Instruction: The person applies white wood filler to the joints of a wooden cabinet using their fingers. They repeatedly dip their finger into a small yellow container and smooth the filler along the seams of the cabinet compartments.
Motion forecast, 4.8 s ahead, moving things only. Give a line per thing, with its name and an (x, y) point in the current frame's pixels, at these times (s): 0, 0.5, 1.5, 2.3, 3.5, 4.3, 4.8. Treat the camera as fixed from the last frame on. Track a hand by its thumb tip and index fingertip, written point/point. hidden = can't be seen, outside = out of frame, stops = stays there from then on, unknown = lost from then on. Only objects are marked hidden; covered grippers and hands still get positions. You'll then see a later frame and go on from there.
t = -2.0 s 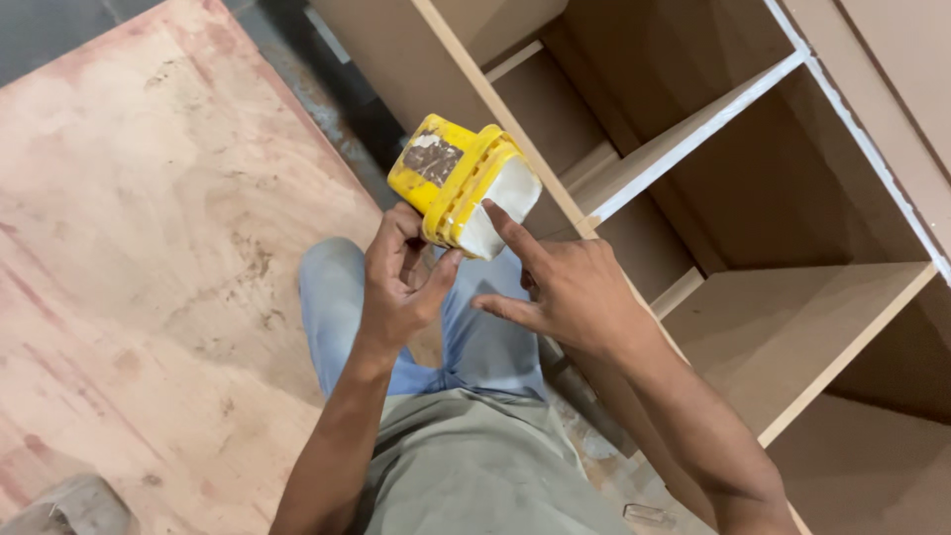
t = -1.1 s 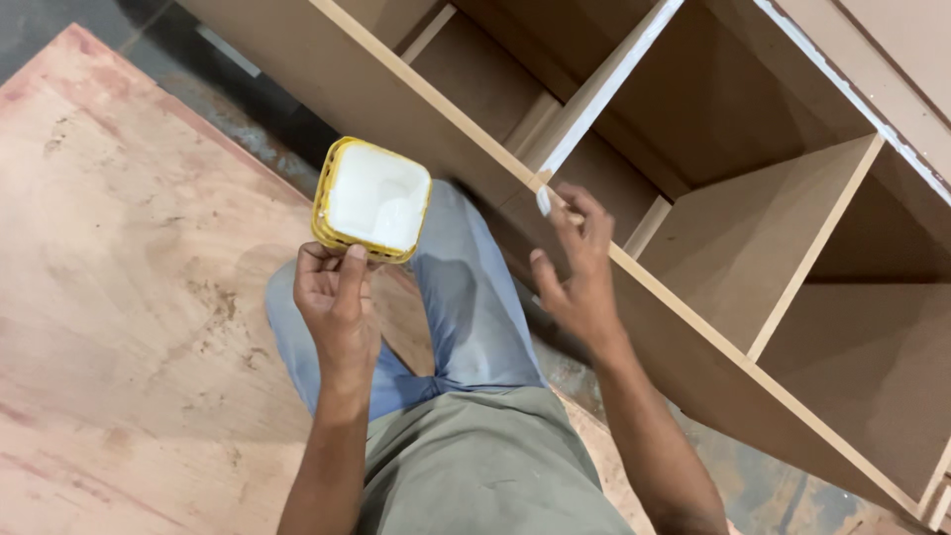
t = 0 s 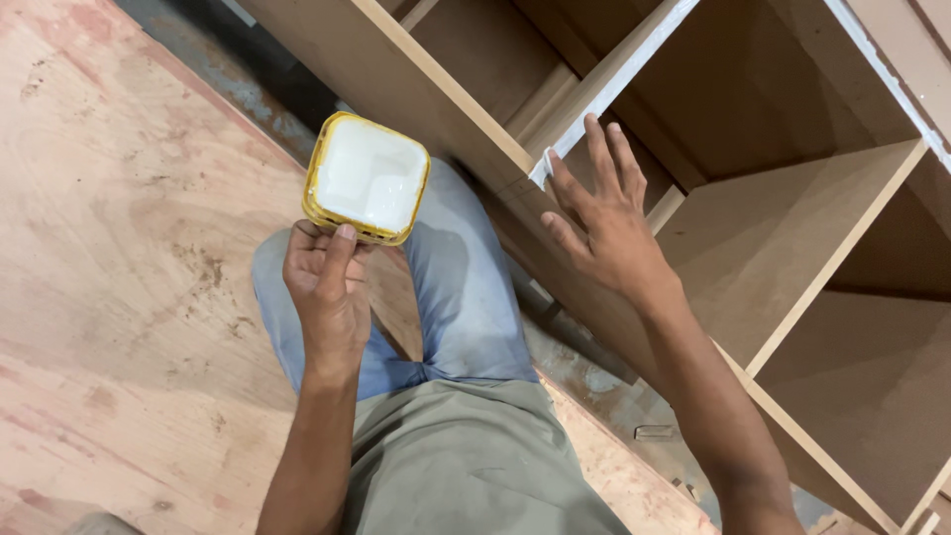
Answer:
small yellow container of white filler: (367, 178) (383, 181) (432, 178) (408, 175) (436, 179) (421, 183) (416, 184)
left hand: (346, 231)/(338, 212) (359, 230)/(353, 205) (387, 219)/(394, 189) (365, 220)/(375, 190) (415, 232)/(400, 218) (396, 225)/(386, 214) (392, 226)/(384, 213)
right hand: (547, 219)/(546, 160) (564, 248)/(575, 181) (567, 299)/(630, 257) (536, 230)/(555, 153) (508, 275)/(521, 210) (546, 224)/(558, 167) (529, 243)/(555, 178)

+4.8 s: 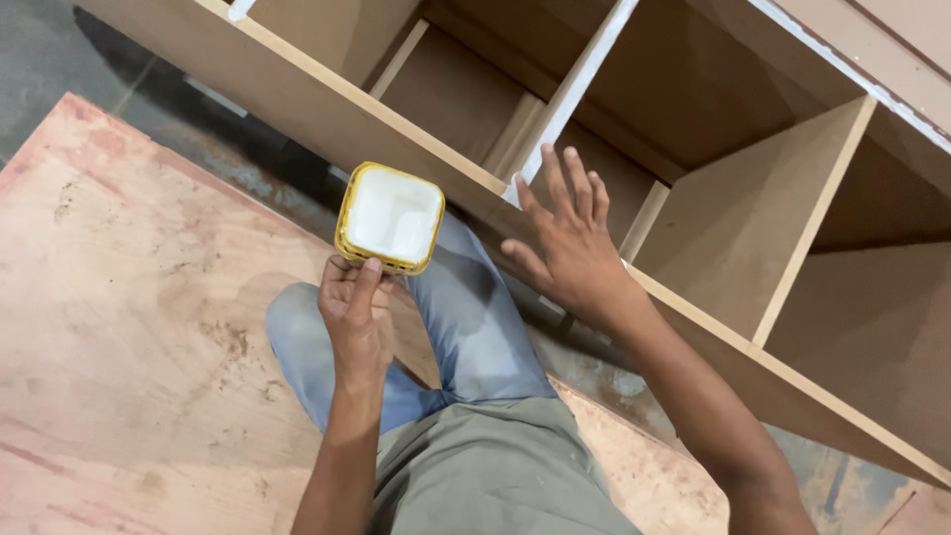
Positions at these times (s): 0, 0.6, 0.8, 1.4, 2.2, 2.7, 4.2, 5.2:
small yellow container of white filler: (389, 218) (398, 259) (354, 259) (511, 183) (528, 145) (535, 142) (529, 153) (531, 150)
left hand: (373, 261)/(365, 251) (405, 328)/(373, 321) (364, 328)/(323, 325) (487, 243)/(471, 238) (525, 191)/(505, 188) (537, 188)/(515, 185) (529, 197)/(508, 194) (525, 193)/(506, 191)
right hand: (505, 253)/(517, 188) (408, 375)/(436, 267) (345, 412)/(372, 304) (532, 378)/(540, 299) (665, 138)/(684, 54) (702, 136)/(673, 80) (736, 60)/(731, 1) (718, 103)/(704, 29)

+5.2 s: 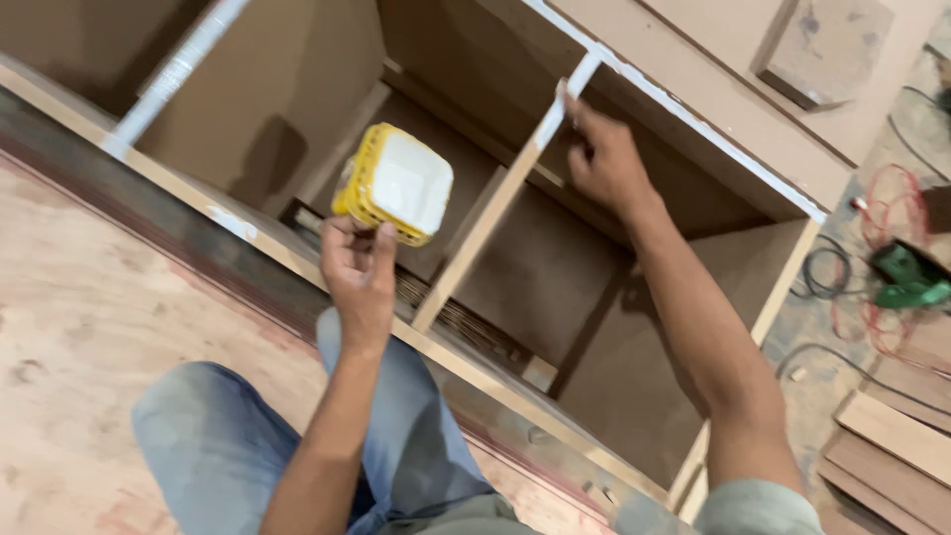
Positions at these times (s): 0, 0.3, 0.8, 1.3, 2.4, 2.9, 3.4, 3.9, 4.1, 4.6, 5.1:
small yellow container of white filler: (394, 184) (391, 188) (384, 180) (373, 168) (389, 175) (372, 177) (302, 275) (297, 197) (303, 204) (321, 170) (311, 175)
left hand: (385, 228)/(369, 224) (383, 229)/(369, 226) (379, 219)/(362, 215) (370, 211)/(356, 209) (389, 217)/(372, 207) (360, 230)/(352, 218) (290, 335)/(275, 321) (284, 248)/(278, 242) (250, 248)/(271, 236) (275, 219)/(293, 215) (257, 227)/(282, 216)
right hand: (580, 154)/(559, 86) (557, 193)/(545, 118) (543, 195)/(518, 128) (526, 217)/(501, 159) (537, 214)/(518, 155) (448, 291)/(425, 223) (291, 392)/(333, 289) (395, 342)/(391, 274) (490, 248)/(495, 181) (470, 241)/(455, 175) (466, 256)/(441, 203)

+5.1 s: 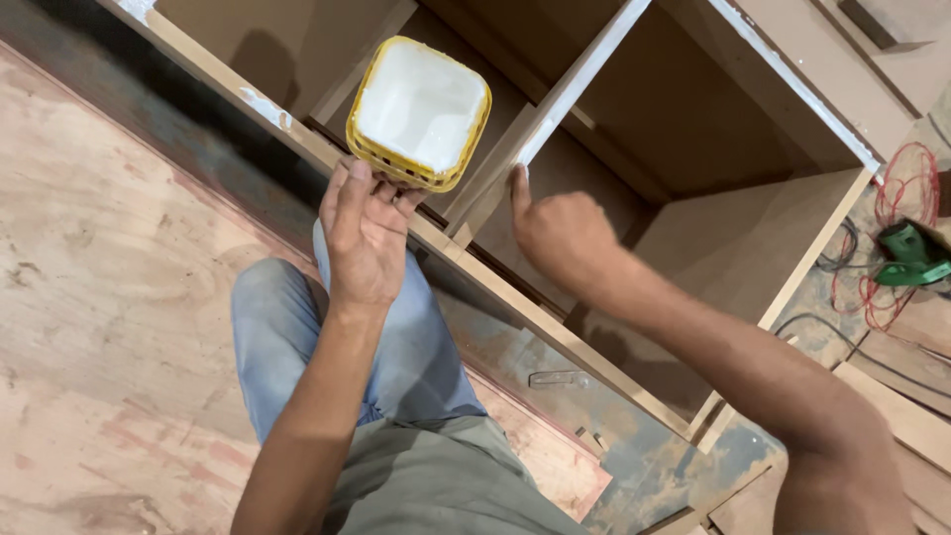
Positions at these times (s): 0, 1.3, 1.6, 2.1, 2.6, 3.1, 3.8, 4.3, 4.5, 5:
small yellow container of white filler: (419, 114) (395, 128) (378, 133) (349, 138) (351, 139) (346, 139) (372, 153) (412, 168) (405, 160) (383, 164)
left hand: (356, 168)/(379, 157) (327, 187)/(348, 171) (314, 193)/(333, 169) (283, 200)/(309, 178) (280, 203)/(307, 184) (280, 204)/(307, 182) (332, 218)/(331, 193) (404, 237)/(377, 218) (400, 221)/(376, 208) (358, 209)/(351, 200)
right hand: (545, 222)/(525, 161) (531, 237)/(494, 169) (540, 248)/(491, 206) (500, 260)/(487, 198) (501, 267)/(490, 203) (505, 280)/(506, 214) (542, 240)/(561, 168) (445, 299)/(446, 206) (448, 311)/(446, 219) (515, 255)/(552, 177)

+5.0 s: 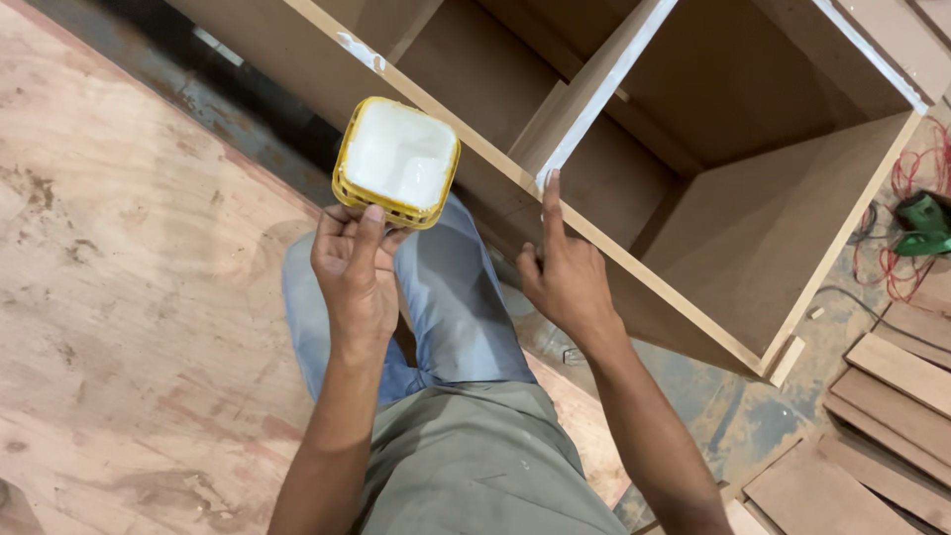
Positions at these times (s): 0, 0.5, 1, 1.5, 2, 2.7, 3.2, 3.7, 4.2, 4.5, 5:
small yellow container of white filler: (395, 163) (395, 164) (391, 169) (411, 192) (364, 230) (668, 246) (694, 216) (662, 177) (643, 191) (651, 189) (655, 189)
left hand: (372, 209)/(366, 201) (365, 209)/(360, 197) (361, 215)/(358, 195) (408, 257)/(376, 236) (364, 301)/(335, 280) (620, 271)/(605, 270) (670, 245)/(644, 242) (646, 219)/(621, 217) (629, 233)/(609, 227) (618, 217)/(603, 209) (605, 204)/(615, 195)
right hand: (531, 249)/(566, 168) (536, 251)/(552, 175) (527, 263)/(545, 182) (465, 320)/(465, 228) (397, 366)/(422, 246) (734, 463)/(744, 401) (811, 176)/(866, 108) (786, 191)/(813, 113) (804, 225)/(784, 165) (826, 211)/(805, 151) (798, 266)/(812, 204)

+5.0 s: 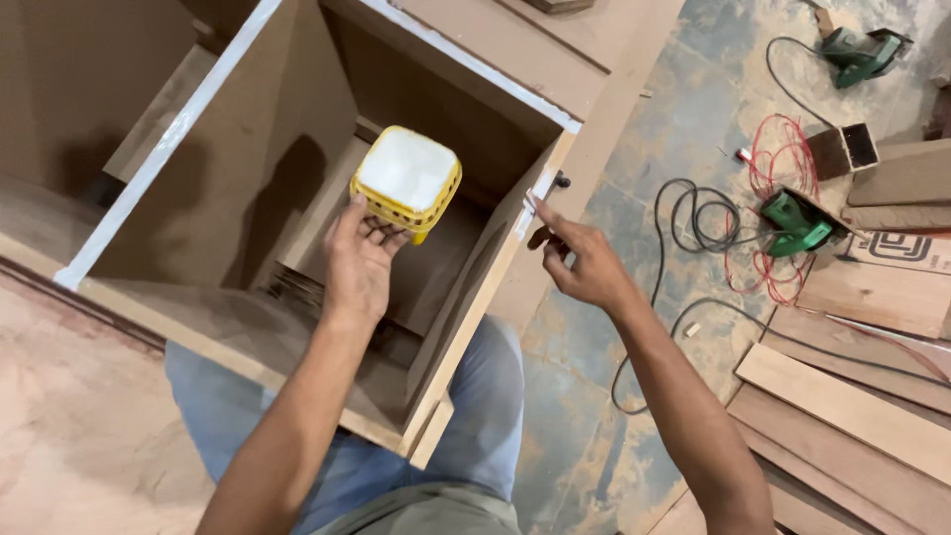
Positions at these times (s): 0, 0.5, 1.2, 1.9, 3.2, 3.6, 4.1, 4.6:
small yellow container of white filler: (406, 183) (403, 184) (404, 184) (400, 182) (388, 162) (396, 159) stops
left hand: (356, 195)/(376, 192) (348, 199)/(371, 191) (352, 201)/(370, 192) (346, 202)/(368, 191) (330, 187)/(350, 186) (339, 182)/(359, 182) (346, 184)/(365, 183) (347, 187)/(363, 184)
right hand: (556, 245)/(542, 188) (583, 207)/(579, 141) (600, 180)/(570, 125) (582, 204)/(564, 144) (507, 314)/(477, 266) (507, 323)/(464, 275) (508, 339)/(466, 292) (517, 332)/(487, 306)

